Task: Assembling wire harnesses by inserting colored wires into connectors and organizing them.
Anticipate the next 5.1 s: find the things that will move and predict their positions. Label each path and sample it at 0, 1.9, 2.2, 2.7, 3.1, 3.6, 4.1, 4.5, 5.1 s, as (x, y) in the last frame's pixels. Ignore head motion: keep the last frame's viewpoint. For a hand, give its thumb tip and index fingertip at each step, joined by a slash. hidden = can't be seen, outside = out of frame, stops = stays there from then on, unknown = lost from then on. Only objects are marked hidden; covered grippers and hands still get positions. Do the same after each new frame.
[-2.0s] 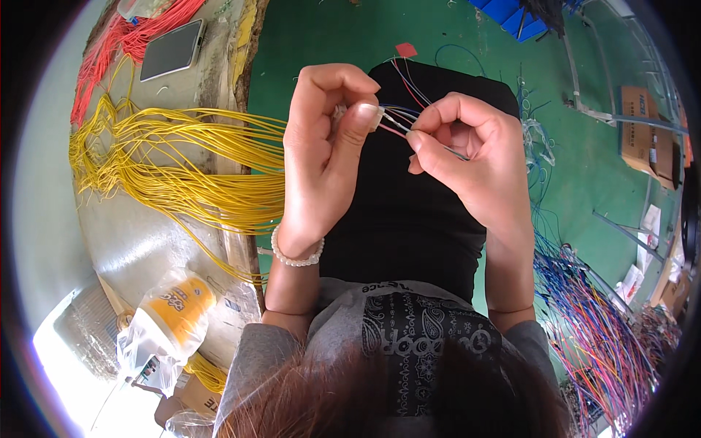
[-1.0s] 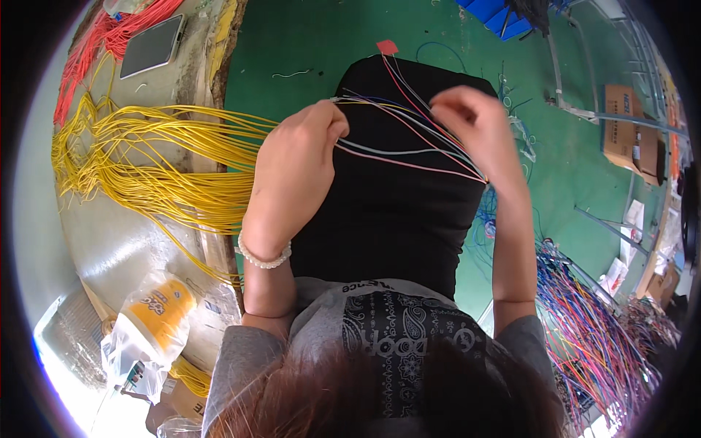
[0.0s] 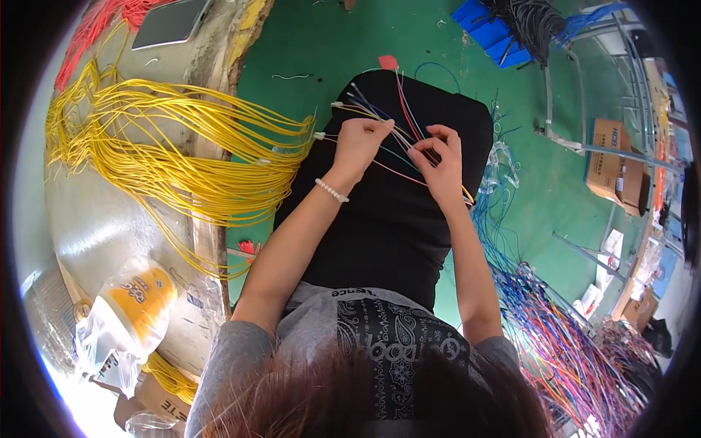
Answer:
multicolored wire harness: (403, 140) (406, 128) (408, 126) (414, 117) (417, 116) (424, 118) (415, 115) (416, 119) (410, 119)
white plastic connector: hidden (341, 124) (348, 112) (358, 98) (370, 100) (377, 113) (373, 117) (371, 119) (386, 132)
left hand: (390, 123)/(386, 131) (361, 110)/(364, 105) (353, 98)/(376, 82) (358, 97)/(365, 80) (355, 93)/(366, 92) (378, 116)/(368, 102) (367, 115)/(358, 106) (361, 114)/(356, 101) (383, 135)/(375, 122)
right hand: (416, 151)/(423, 147) (427, 141)/(425, 125) (434, 140)/(434, 125) (435, 124)/(438, 108) (430, 132)/(439, 119) (434, 138)/(440, 124) (415, 138)/(418, 124) (415, 146)/(411, 129) (407, 151)/(405, 140)

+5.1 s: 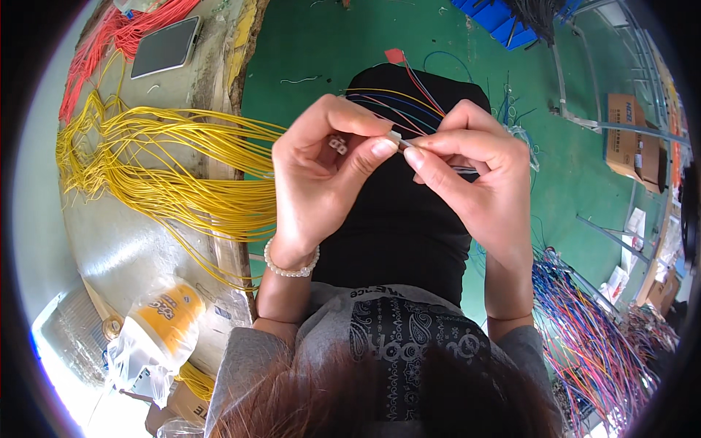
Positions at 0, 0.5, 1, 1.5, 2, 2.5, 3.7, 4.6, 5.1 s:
multicolored wire harness: (416, 123) (443, 139) (419, 124) (416, 129) (415, 130) (418, 129) (406, 116) (401, 115) (415, 122)
white plastic connector: (392, 139) (340, 141) hidden hidden hidden hidden hidden hidden hidden
white plastic connector: (337, 143) hidden hidden hidden hidden hidden hidden hidden (326, 153)
left hand: (390, 142)/(380, 130) (334, 126)/(343, 109) (361, 135)/(353, 128) (389, 105)/(392, 117) (381, 108)/(387, 120) (377, 108)/(387, 110) (371, 78)/(368, 101) (371, 129)/(372, 121) (383, 111)/(379, 101)
right hand: (416, 156)/(413, 145) (462, 113)/(467, 112) (438, 119)/(435, 117) (441, 117)/(434, 115) (441, 118)/(435, 113) (442, 122)/(438, 120) (427, 118)/(426, 120) (431, 82)/(413, 98) (401, 122)/(405, 104)

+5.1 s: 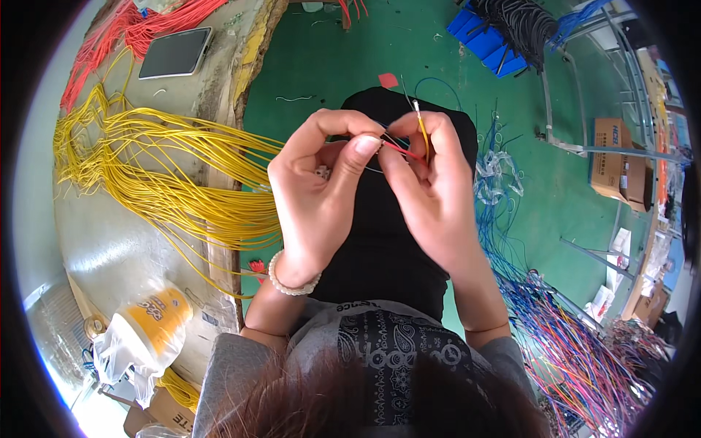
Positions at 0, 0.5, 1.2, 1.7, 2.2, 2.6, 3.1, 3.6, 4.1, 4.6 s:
multicolored wire harness: (403, 147) (411, 153) (413, 147) (417, 153) (413, 152) (410, 158) (415, 152) (417, 156) (406, 147) (409, 154)
white plastic connector: (323, 171) (359, 126) (380, 131) (390, 144) (369, 133) (395, 154) (388, 147) (398, 161) (388, 170) hidden
left hand: (375, 137)/(373, 127) (360, 128)/(365, 95) (367, 127)/(377, 119) (382, 144)/(381, 128) (364, 132)/(364, 119) (392, 154)/(394, 136) (380, 145)/(387, 131) (386, 157)/(394, 140) (378, 167)/(386, 156) (335, 156)/(331, 153)
right hand: (390, 147)/(395, 131) (421, 143)/(418, 143) (424, 156)/(427, 152) (424, 159)/(431, 157) (441, 140)/(427, 136) (419, 161)/(414, 134) (429, 161)/(431, 159) (431, 171)/(438, 170) (419, 164)/(417, 161) (419, 136)/(425, 141)

